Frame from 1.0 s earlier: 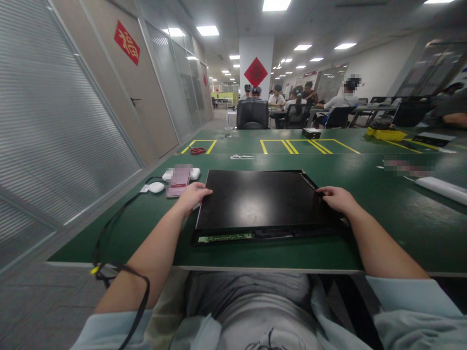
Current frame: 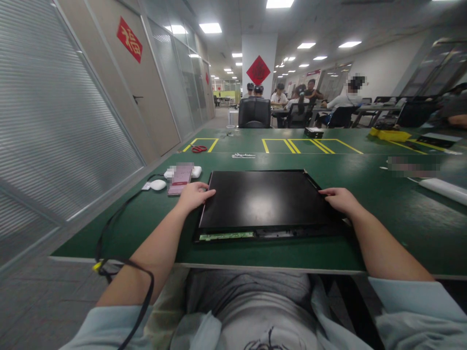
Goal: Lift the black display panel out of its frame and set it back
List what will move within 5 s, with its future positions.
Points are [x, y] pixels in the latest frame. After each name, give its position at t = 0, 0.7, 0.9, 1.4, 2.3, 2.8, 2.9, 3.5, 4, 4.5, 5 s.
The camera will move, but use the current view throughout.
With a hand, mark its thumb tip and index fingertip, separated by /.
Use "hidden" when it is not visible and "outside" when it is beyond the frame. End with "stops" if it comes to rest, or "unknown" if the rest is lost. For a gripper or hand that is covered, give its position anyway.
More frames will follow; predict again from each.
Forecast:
left hand: [216, 192]/[210, 192] [216, 195]/[211, 197] [214, 195]/[211, 197] [208, 195]/[201, 202] [222, 209]/[218, 182] [224, 221]/[229, 193] [224, 221]/[230, 195] [221, 222]/[231, 197] [220, 221]/[232, 196] [215, 197]/[210, 190] [213, 192]/[217, 187]

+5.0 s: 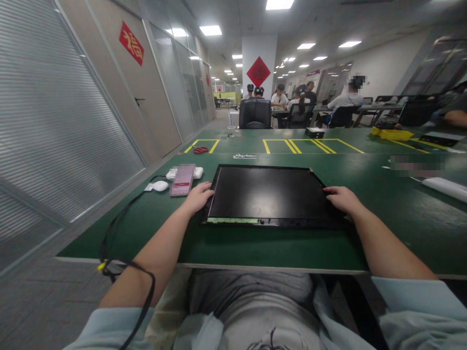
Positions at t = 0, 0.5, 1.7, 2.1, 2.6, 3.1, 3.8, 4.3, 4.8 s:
black display panel: [269, 193] [268, 191] [268, 184] [265, 176] [286, 178] [314, 175] [358, 171] [357, 170] [353, 170]
left hand: [215, 192]/[218, 187] [218, 186]/[210, 178] [219, 188]/[221, 173] [200, 180]/[207, 168] unknown

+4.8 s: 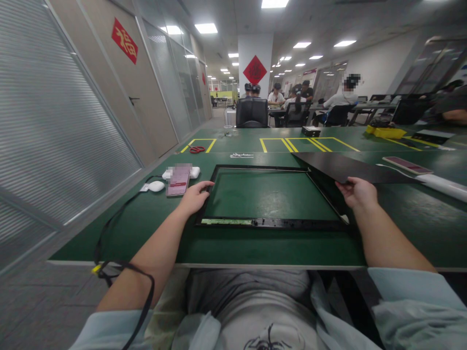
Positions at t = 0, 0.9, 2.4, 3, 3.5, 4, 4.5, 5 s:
black display panel: [348, 167] [342, 167] [306, 169] [297, 170] [291, 173] [284, 175] [277, 178] [272, 188]
left hand: [209, 194]/[214, 185] [206, 197]/[214, 188] [209, 197]/[213, 189] [209, 197]/[204, 178] [210, 198]/[202, 176] [209, 198]/[207, 179] [209, 190]/[212, 186] [210, 192]/[211, 187]

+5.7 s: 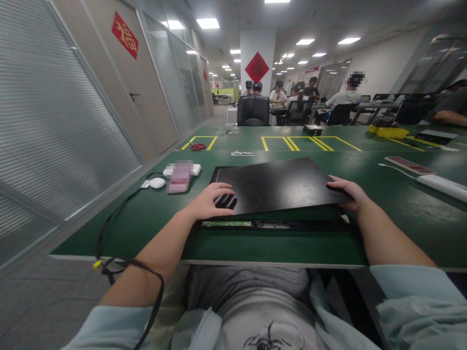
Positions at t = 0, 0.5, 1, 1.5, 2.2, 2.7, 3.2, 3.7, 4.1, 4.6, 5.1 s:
black display panel: [274, 186] [272, 185] [267, 187] [268, 187] [268, 187] [266, 187] [265, 191] [265, 191] [265, 190] [262, 183] [261, 184]
black monitor frame: [266, 195] [266, 195] [265, 194] [265, 193] [265, 193] [265, 193] [265, 193] [265, 193] [265, 193] [262, 186] [261, 186]
left hand: [232, 212]/[233, 196] [223, 190]/[230, 190] [207, 177]/[209, 176] [215, 192]/[213, 187] [215, 192]/[213, 187] [216, 192]/[213, 187] [216, 193]/[213, 186] [209, 192]/[204, 180] [208, 191]/[210, 189] [205, 183]/[209, 179] [205, 182]/[205, 177]
right hand: [326, 187]/[318, 177] [325, 187]/[317, 175] [321, 188]/[312, 173] [318, 189]/[311, 176] [317, 189]/[311, 177] [320, 187]/[320, 179] [332, 180]/[333, 176] [325, 187]/[322, 181] [313, 194]/[309, 187] [320, 185]/[315, 176] [327, 180]/[321, 173]

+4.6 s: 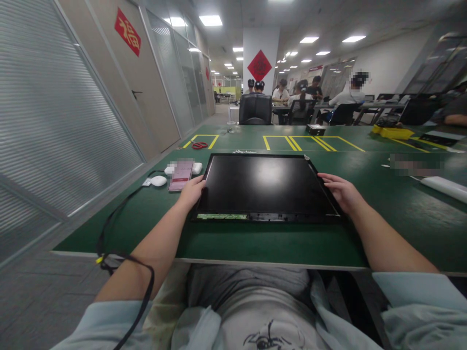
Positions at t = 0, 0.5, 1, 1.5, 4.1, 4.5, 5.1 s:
black display panel: [263, 183] [263, 183] [260, 185] [261, 183] hidden [343, 167] [349, 169]
left hand: [206, 182]/[210, 178] [207, 180]/[207, 176] [205, 176]/[203, 172] [213, 176]/[213, 174] [210, 178]/[217, 182] [212, 180]/[218, 184] [214, 181]/[219, 185]

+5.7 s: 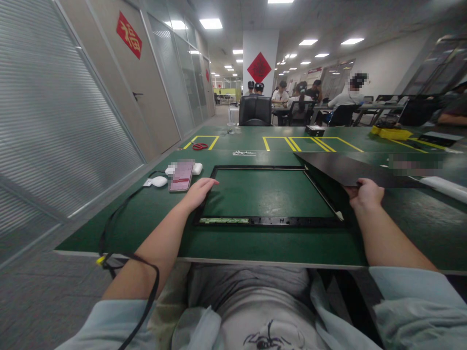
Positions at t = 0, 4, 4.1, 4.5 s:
black display panel: [350, 169] hidden hidden [273, 186]
left hand: [216, 181]/[219, 184] [206, 178]/[209, 179] stops

